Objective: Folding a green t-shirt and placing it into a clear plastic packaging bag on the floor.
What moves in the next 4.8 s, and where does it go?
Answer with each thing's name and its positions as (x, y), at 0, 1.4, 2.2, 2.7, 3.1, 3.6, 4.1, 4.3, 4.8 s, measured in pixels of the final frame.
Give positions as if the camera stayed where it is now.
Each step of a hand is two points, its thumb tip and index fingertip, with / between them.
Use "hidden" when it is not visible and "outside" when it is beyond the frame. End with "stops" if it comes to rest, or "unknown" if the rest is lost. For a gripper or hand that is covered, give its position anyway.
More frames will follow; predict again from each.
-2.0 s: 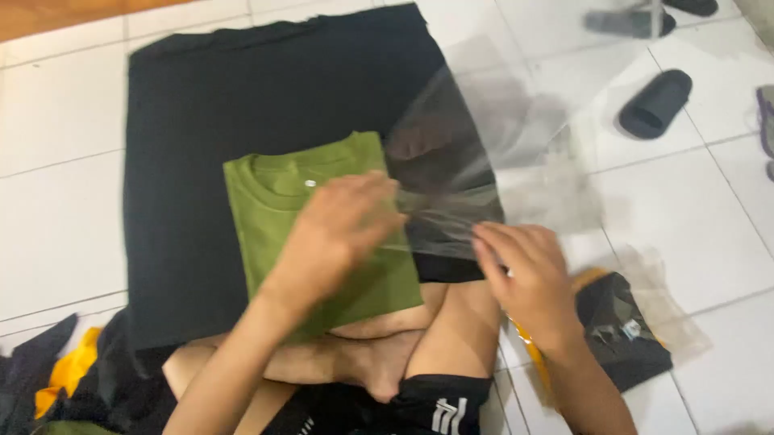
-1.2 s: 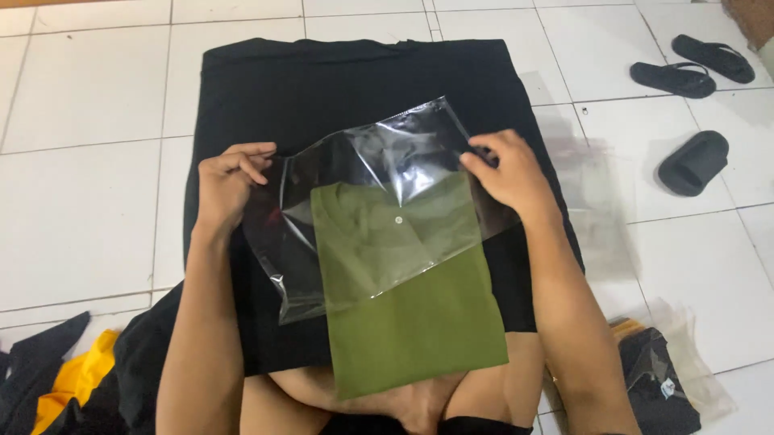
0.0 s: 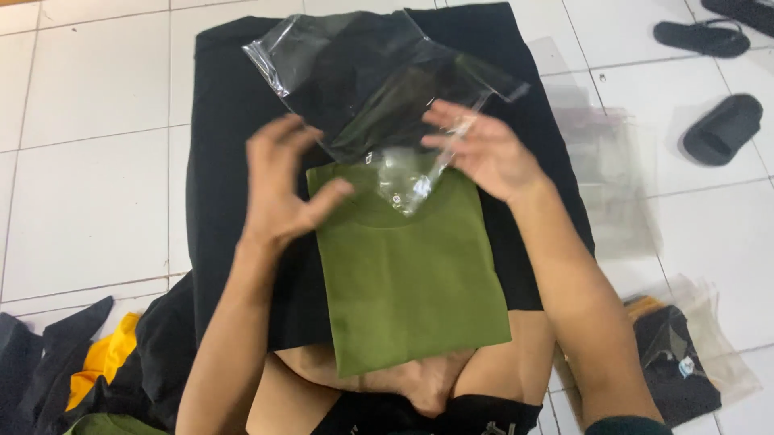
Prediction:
clear plastic packaging bag: (381, 97) (408, 115) (463, 134) (461, 147) (467, 162) (472, 161) (458, 168) (459, 169) (472, 175)
left hand: (351, 188)/(316, 132) (418, 218)/(434, 217) (442, 251)/(460, 250) (465, 292)/(477, 289) (464, 284)/(476, 283) (468, 302)/(479, 295) (462, 313)/(477, 309) (459, 305)/(473, 303) (460, 311)/(475, 305)
right hand: (455, 144)/(435, 104) (447, 149)/(443, 97) (469, 128)/(470, 91) (506, 101)/(490, 64) (450, 109)/(457, 78) (425, 121)/(417, 98) (391, 89)/(373, 52) (380, 90)/(375, 68) (391, 98)/(403, 63)

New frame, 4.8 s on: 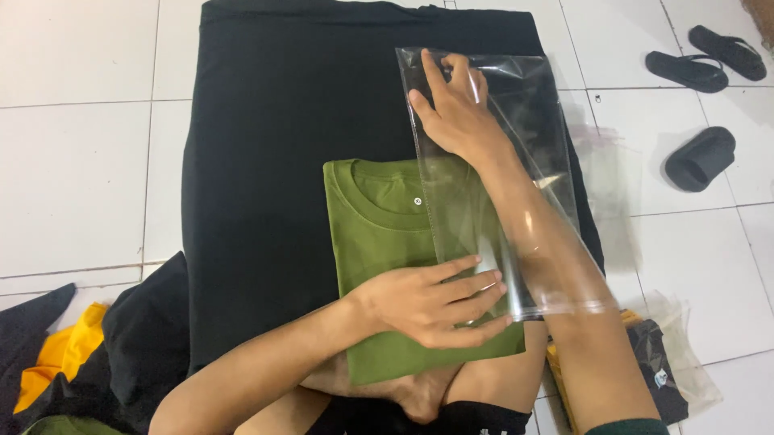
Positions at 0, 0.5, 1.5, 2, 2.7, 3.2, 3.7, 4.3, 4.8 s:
clear plastic packaging bag: (502, 181) (506, 178) (510, 176) (496, 174) (463, 136) (470, 133) (425, 96) (365, 67) (375, 72)
left hand: (489, 323)/(507, 318) (490, 313)/(503, 311) (492, 310)/(504, 310) (493, 313)/(506, 310) (439, 223)/(448, 227) (456, 250)/(455, 255) (391, 190)/(400, 192) (321, 133)/(327, 139) (340, 138)/(338, 138)
right hand: (415, 93)/(427, 57) (430, 74)/(433, 50) (453, 86)/(489, 68) (465, 72)/(482, 49) (444, 98)/(458, 53) (457, 119)/(443, 95) (381, 108)/(395, 28) (398, 137)/(412, 68) (399, 127)/(394, 86)

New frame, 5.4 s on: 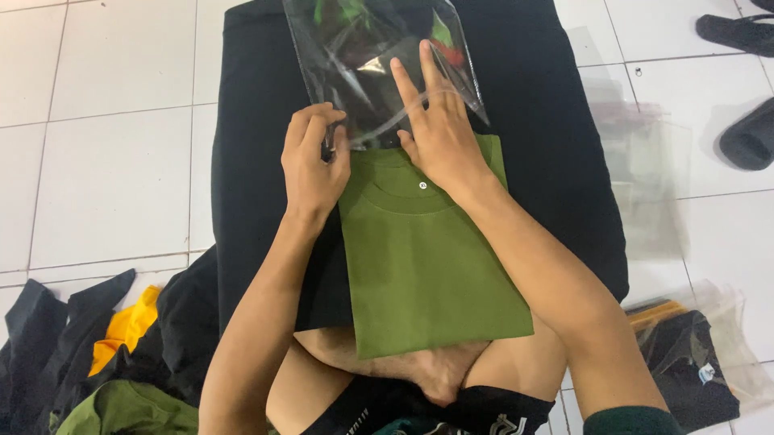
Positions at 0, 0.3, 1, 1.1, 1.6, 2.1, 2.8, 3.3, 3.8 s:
left hand: (337, 128)/(341, 120) (319, 129)/(334, 123) (330, 123)/(333, 121) (325, 122)/(329, 122) (329, 125)/(339, 128) (334, 119)/(334, 131) (349, 120)/(342, 126) (351, 122)/(349, 116) (338, 117)/(341, 111)
right hand: (403, 129)/(396, 64) (404, 132)/(390, 87) (403, 129)/(398, 67) (406, 130)/(394, 83) (415, 134)/(383, 80) (406, 133)/(382, 96) (404, 137)/(380, 99) (412, 137)/(381, 87) (406, 140)/(375, 92)

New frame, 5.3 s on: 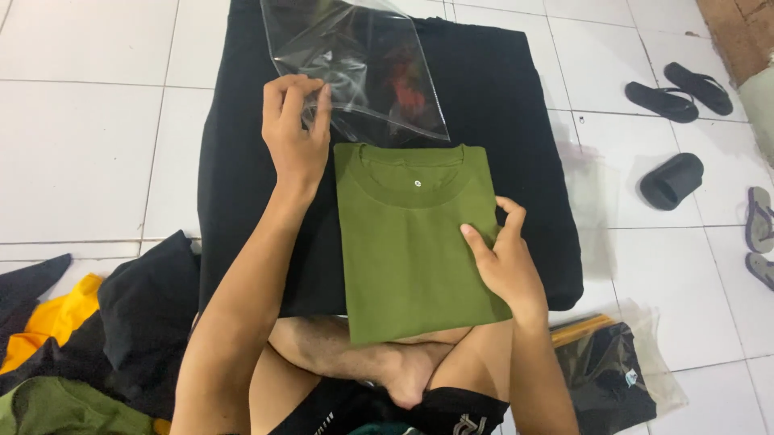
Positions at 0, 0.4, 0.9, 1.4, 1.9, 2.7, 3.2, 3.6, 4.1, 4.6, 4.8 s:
folded green t-shirt: (421, 239) (517, 245) (523, 243) (509, 242) (489, 244) (488, 246) (491, 244) stops
clear plastic packaging bag: (351, 66) (353, 70) (365, 69) (360, 76) (361, 83) (357, 84) stops
right hand: (467, 227)/(493, 205) (557, 227)/(585, 195) (524, 240)/(570, 224) (502, 229)/(525, 246) (464, 239)/(480, 247) (428, 264)/(481, 240) (429, 265)/(488, 239) (455, 260)/(482, 239) (454, 254)/(484, 242) (459, 254)/(461, 213) (494, 254)/(435, 232)

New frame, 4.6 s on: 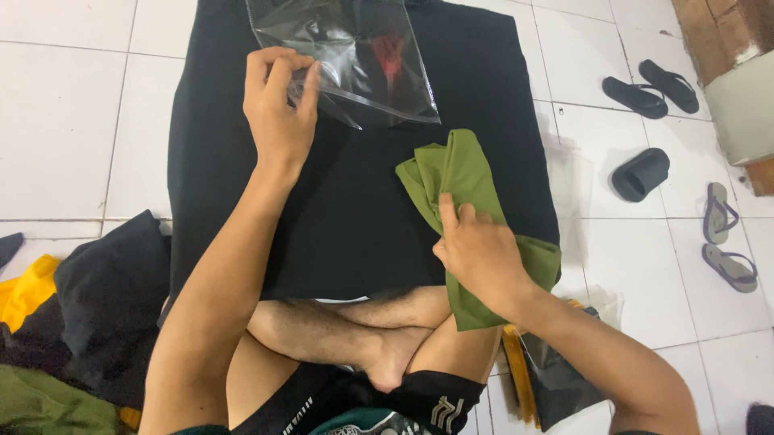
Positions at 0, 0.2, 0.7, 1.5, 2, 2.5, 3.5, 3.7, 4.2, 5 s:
folded green t-shirt: (474, 227) (479, 223) (515, 213) (494, 217) (491, 214) (490, 215) (493, 207) (495, 208) (433, 197) (431, 154)
clear plastic packaging bag: (342, 56) (340, 58) (341, 57) (344, 59) (344, 57) (346, 58) (345, 60) (346, 60) (358, 49) (355, 45)
left hand: (314, 63)/(310, 63) (313, 63)/(308, 65) (315, 63)/(310, 65) (316, 65)/(311, 66) (316, 64)/(311, 66) (318, 67)/(313, 66) (318, 65)/(312, 68) (322, 67)/(316, 70) (350, 86)/(341, 90) (374, 113)/(384, 102)
right hand: (444, 238)/(447, 197) (479, 238)/(421, 215) (510, 218)/(513, 199) (540, 224)/(500, 226) (513, 231)/(506, 190) (482, 245)/(478, 213) (493, 215)/(491, 174) (505, 208)/(501, 188) (442, 195)/(434, 179) (439, 113)/(445, 89)

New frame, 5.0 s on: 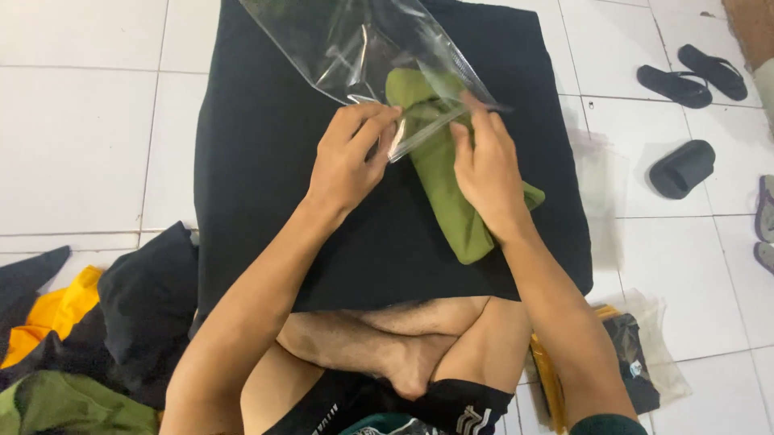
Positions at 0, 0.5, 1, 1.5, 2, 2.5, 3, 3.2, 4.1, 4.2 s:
folded green t-shirt: (450, 163) (450, 165) (439, 182) (479, 231) (425, 214) (427, 223) (386, 200) (385, 202) (376, 208) (355, 208)
clear plastic packaging bag: (369, 58) (384, 79) (385, 174) (431, 221) (412, 209) (406, 213) (378, 205) (376, 207) (370, 202) (372, 201)
left hand: (391, 124)/(400, 113) (429, 172)/(435, 161) (429, 383)/(421, 321) (287, 217)/(285, 198) (258, 224)/(251, 200) (246, 205)/(247, 191) (227, 200)/(227, 184) (226, 200)/(223, 181) (223, 197)/(224, 180) (219, 196)/(222, 180)
right hand: (458, 120)/(464, 95) (439, 123)/(449, 125) (433, 171)/(425, 150) (479, 238)/(464, 216) (429, 265)/(409, 232) (399, 249)/(380, 210) (344, 249)/(318, 172) (350, 247)/(316, 184) (369, 247)/(332, 181) (349, 250)/(310, 184)

